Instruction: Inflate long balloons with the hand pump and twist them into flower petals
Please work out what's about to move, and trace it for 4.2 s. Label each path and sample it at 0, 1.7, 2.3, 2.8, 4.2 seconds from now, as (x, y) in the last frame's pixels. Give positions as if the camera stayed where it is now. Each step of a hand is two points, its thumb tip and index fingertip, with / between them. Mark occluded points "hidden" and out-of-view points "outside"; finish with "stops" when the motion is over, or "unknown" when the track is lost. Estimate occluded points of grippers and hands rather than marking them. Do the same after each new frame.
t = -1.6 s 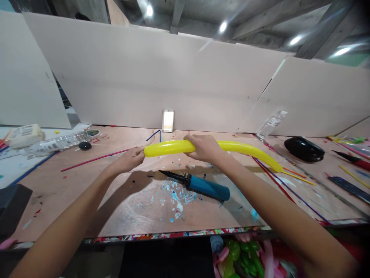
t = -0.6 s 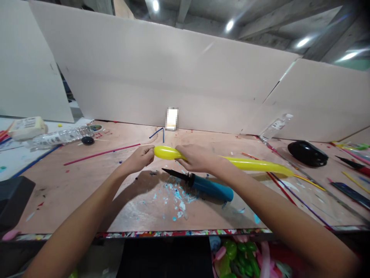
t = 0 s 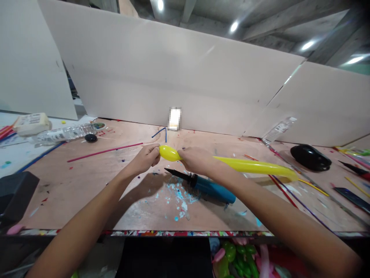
long yellow balloon: (234, 164) (228, 164) (245, 202) (250, 202) (229, 179)
left hand: (161, 150)/(159, 157) (161, 131)/(164, 132) (162, 138)/(163, 145) (168, 147)/(169, 156) (169, 143)/(170, 150)

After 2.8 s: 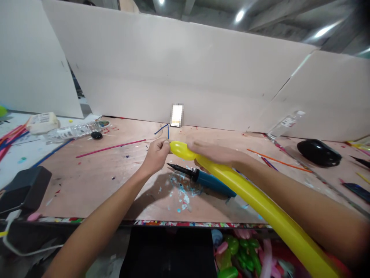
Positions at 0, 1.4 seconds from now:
long yellow balloon: (249, 193) (229, 173)

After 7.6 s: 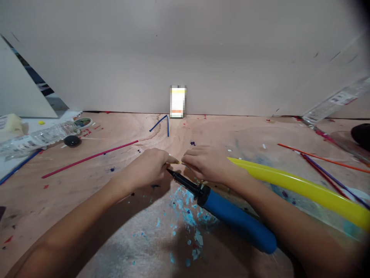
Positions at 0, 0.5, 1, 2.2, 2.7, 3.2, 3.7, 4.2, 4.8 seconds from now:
long yellow balloon: (286, 182) (289, 183) (296, 187) (291, 189) (291, 198) (292, 203) (294, 206) (293, 199) (309, 210)
left hand: (166, 164)/(178, 165) (167, 176)/(178, 177) (173, 177)/(184, 168) (184, 147)/(187, 150) (176, 154)/(182, 151) (173, 163)/(174, 162) (169, 165)/(171, 166) (171, 162)/(173, 165) (188, 174)/(184, 178)
right hand: (188, 166)/(186, 167) (191, 164)/(186, 166) (194, 159)/(187, 161) (188, 152)/(185, 156) (185, 152)/(185, 158) (182, 160)/(182, 164) (180, 162)/(185, 171) (179, 164)/(185, 168) (189, 174)/(191, 177)

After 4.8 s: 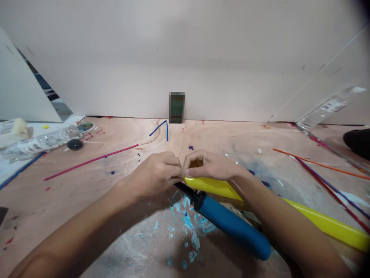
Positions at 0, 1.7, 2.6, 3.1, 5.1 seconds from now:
long yellow balloon: (292, 208) (304, 212) (299, 214) (297, 214) (293, 229)
right hand: (187, 176)/(188, 179) (196, 188)/(190, 196) (197, 159)/(190, 159) (199, 160)/(192, 160) unknown

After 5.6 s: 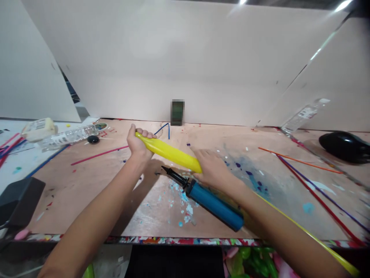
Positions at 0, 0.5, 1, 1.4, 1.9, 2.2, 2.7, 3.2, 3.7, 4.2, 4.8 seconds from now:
long yellow balloon: (237, 197) (214, 142) (233, 140) (227, 142) (227, 143) (227, 145) (229, 141) (231, 140) (236, 142) (230, 143) (229, 143)
right hand: (195, 173)/(192, 149) (216, 145)/(216, 140) (208, 143)/(206, 134) (189, 151)/(185, 146) (187, 152)/(185, 149) (184, 154)/(182, 151) (197, 147)/(193, 142) (177, 156)/(179, 151) (178, 160)/(178, 157) (189, 154)/(186, 146) (202, 147)/(199, 140)

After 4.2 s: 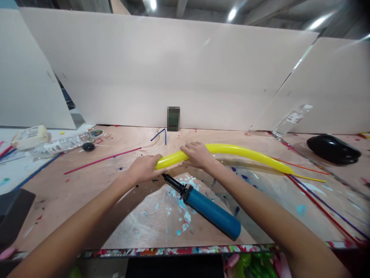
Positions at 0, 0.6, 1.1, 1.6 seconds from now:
left hand: (167, 170)/(161, 163) (156, 169)/(153, 158) (162, 171)/(155, 167) (176, 167)/(170, 158)
right hand: (186, 159)/(183, 152) (198, 153)/(195, 146) (198, 157)/(196, 150) (190, 158)/(187, 152)

